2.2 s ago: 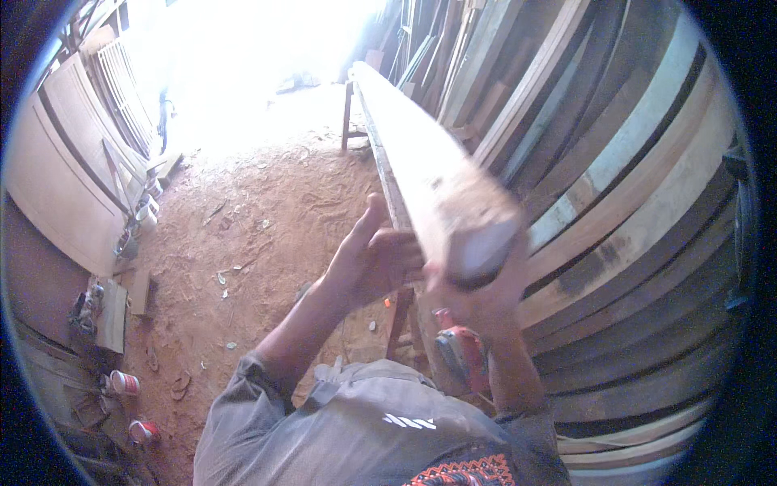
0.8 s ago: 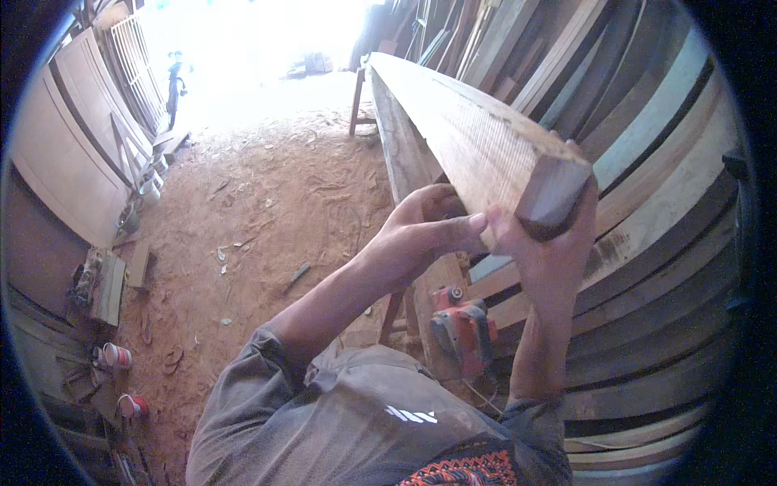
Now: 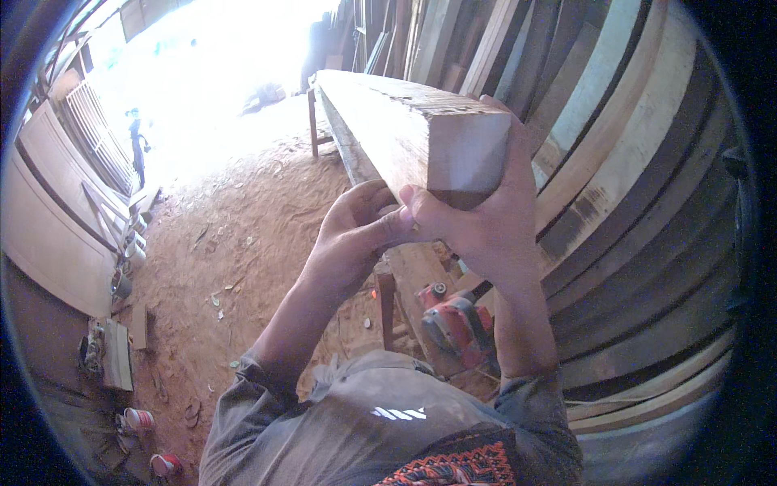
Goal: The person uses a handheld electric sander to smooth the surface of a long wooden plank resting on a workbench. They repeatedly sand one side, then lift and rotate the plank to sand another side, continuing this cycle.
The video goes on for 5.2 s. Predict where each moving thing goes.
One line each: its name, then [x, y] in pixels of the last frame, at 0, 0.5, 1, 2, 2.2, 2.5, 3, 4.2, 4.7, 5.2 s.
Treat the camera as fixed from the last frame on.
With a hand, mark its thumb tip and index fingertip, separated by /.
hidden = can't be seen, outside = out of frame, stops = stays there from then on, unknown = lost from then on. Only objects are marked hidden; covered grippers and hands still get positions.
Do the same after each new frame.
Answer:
long wooden plank: [391, 122] [382, 121] [380, 117] [378, 116] [374, 116] [375, 115] [387, 126] [379, 203] [388, 206] [388, 206]
red and grey electric sander: [456, 328] [456, 328] [456, 328] [456, 328] [456, 328] [456, 328] [456, 328] [510, 322] [431, 259] [394, 213]
orange power cord: hidden hidden hidden hidden hidden hidden hidden hidden [391, 347] [362, 319]
left hand: [408, 213]/[409, 187] [402, 218]/[407, 189] [398, 218]/[404, 187] [404, 218]/[413, 193] [403, 220]/[410, 194] [403, 223]/[412, 196] [386, 211]/[412, 201] [436, 359]/[424, 338] [349, 337]/[345, 333] [292, 321]/[285, 325]
right hand: [415, 192]/[478, 108] [411, 196]/[465, 110] [410, 197]/[468, 113] [417, 201]/[475, 116] [413, 203]/[474, 116] [416, 207]/[476, 122] [420, 221]/[477, 145] [536, 308]/[529, 307] [455, 225]/[445, 252] [397, 177]/[399, 199]

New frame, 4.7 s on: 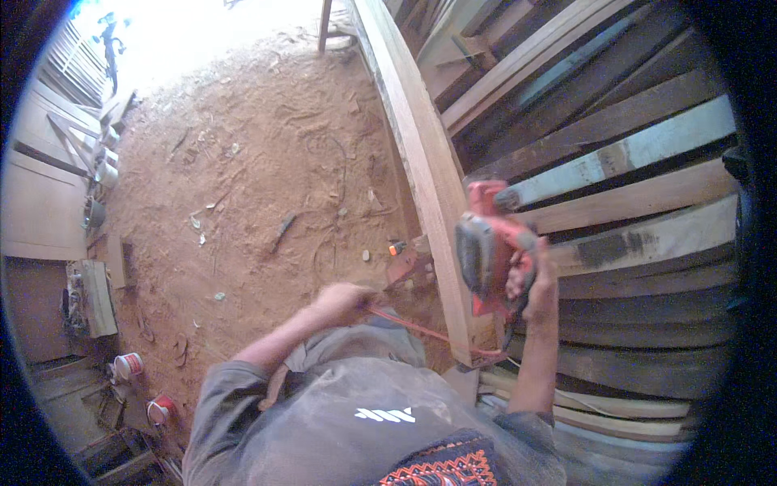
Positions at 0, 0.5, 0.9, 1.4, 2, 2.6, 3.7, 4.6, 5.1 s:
red and grey electric sander: [494, 253] [446, 158] [402, 52] [448, 215] [406, 105] [444, 258] [410, 90] [429, 208] [509, 329]
orange power cord: [419, 328] [380, 278] [364, 173] [371, 267] [358, 226] [358, 271] [363, 179] [375, 267] [388, 334]
left hand: [371, 311]/[365, 304] [295, 276]/[287, 278] [287, 225]/[283, 229] [321, 251]/[318, 249] [279, 243]/[276, 243] [307, 223]/[304, 215] [315, 241]/[311, 240] [298, 271]/[293, 269] [337, 306]/[332, 293]
right hand: [547, 240]/[519, 259] [471, 128]/[466, 157] [408, 22]/[405, 39] [478, 209]/[471, 239] [427, 76]/[424, 102] [476, 262]/[466, 286] [426, 46]/[422, 58] [457, 174]/[447, 202] [533, 316]/[510, 339]

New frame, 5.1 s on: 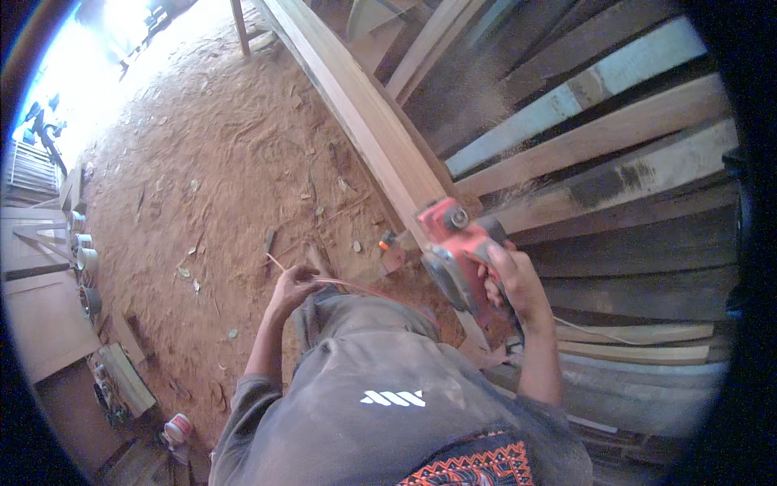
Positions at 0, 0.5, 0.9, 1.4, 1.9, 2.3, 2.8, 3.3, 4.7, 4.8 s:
long wooden plank: [358, 115] [368, 112] [358, 93] [324, 112] [314, 80] [327, 71] outside outside outside outside
red and grey electric sander: [469, 265] [556, 342] [536, 351] [492, 258] [465, 241] [479, 280] stops
left hand: [322, 285]/[315, 275] [446, 233]/[440, 244] [450, 213]/[445, 232] [385, 251]/[410, 259] [384, 237]/[411, 240] [405, 243]/[429, 238] [555, 287]/[545, 153] [530, 290]/[513, 145] [524, 288]/[487, 174] [525, 287]/[487, 172]
right hand: [494, 245]/[480, 271] [610, 333]/[574, 349] [588, 334]/[555, 349] [507, 244]/[501, 264] [471, 232]/[490, 213] [441, 295]/[480, 212] [579, 199]/[666, 94] [570, 183]/[671, 74] [554, 227]/[651, 121] [554, 221]/[649, 123]

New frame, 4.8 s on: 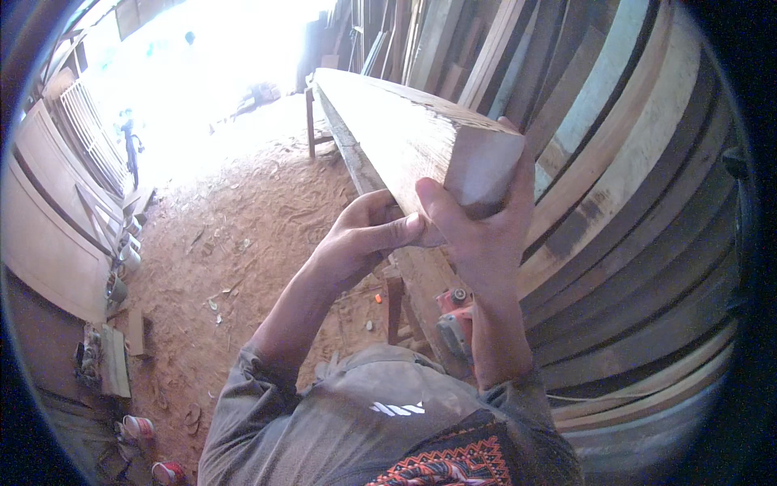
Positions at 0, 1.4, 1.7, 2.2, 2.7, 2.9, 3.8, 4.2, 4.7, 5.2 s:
long wooden plank: [395, 125] [409, 131] [413, 133] [412, 141] [371, 212] [362, 217] [396, 191] stops
red and grey electric sander: [458, 323] [458, 323] [458, 323] [458, 323] [467, 336] [468, 333] [440, 222] [380, 205] [354, 140] [333, 100]
orange power cord: hidden hidden hidden hidden hidden hidden [439, 342] [355, 312] [340, 232] [322, 170]
left hand: [418, 215]/[428, 197] [416, 231]/[428, 207] [428, 234]/[438, 215] [439, 227]/[453, 219] [383, 324]/[408, 334] [380, 338]/[404, 348] [412, 369]/[413, 366] [290, 300]/[286, 298] [279, 234]/[274, 236] [273, 197]/[269, 201]
right hand: [430, 181]/[490, 123] [421, 203]/[490, 129] [437, 203]/[497, 134] [452, 206]/[509, 136] [478, 330]/[493, 319] [477, 339]/[477, 330] [512, 216]/[496, 219] [419, 186]/[410, 212] [375, 132]/[375, 148] [344, 88]/[345, 100]

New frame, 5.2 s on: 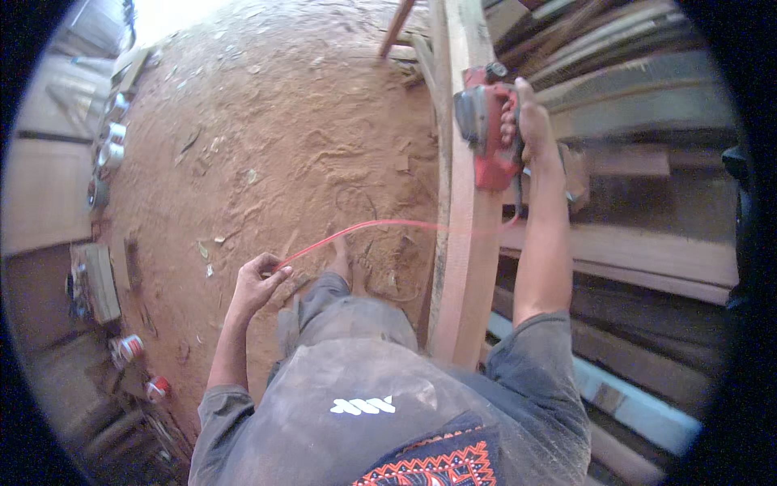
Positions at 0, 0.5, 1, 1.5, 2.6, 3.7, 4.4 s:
red and grey electric sander: [489, 125] [485, 227] [479, 33] outside [500, 228] outside outside
orange power cord: [388, 222] [404, 228] [400, 86] [434, 37] [451, 294] [406, 467] [357, 447]
left hand: [287, 275]/[280, 270] [372, 150]/[385, 130] outside outside [263, 259]/[266, 261] [286, 381]/[288, 375] [352, 435]/[346, 421]
right hand: [521, 85]/[507, 111] [526, 228]/[504, 255] [504, 19]/[496, 40] outside [535, 204]/[513, 233] outside outside

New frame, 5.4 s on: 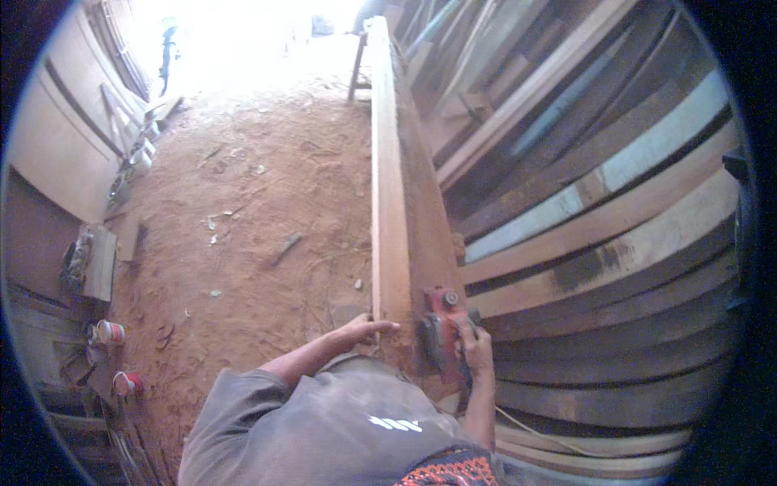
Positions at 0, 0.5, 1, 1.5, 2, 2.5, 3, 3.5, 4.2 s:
long wooden plank: [388, 170] [384, 158] [356, 159] [352, 176] [386, 175] [486, 118] [495, 120] [493, 122] [456, 126]
left hand: [396, 327]/[393, 328] [403, 328]/[402, 329] [342, 309]/[342, 317] [327, 317]/[322, 321] [365, 316]/[366, 308] [453, 258]/[434, 181] [458, 258]/[443, 184] [434, 246]/[433, 201] [359, 205]/[371, 185]
right hand: [462, 322]/[454, 331] [409, 342]/[443, 305] [343, 337]/[373, 303] [328, 335]/[344, 315] [390, 339]/[413, 299] [501, 224]/[511, 166] [508, 227]/[516, 169] [502, 230]/[514, 169] [467, 253]/[486, 159]

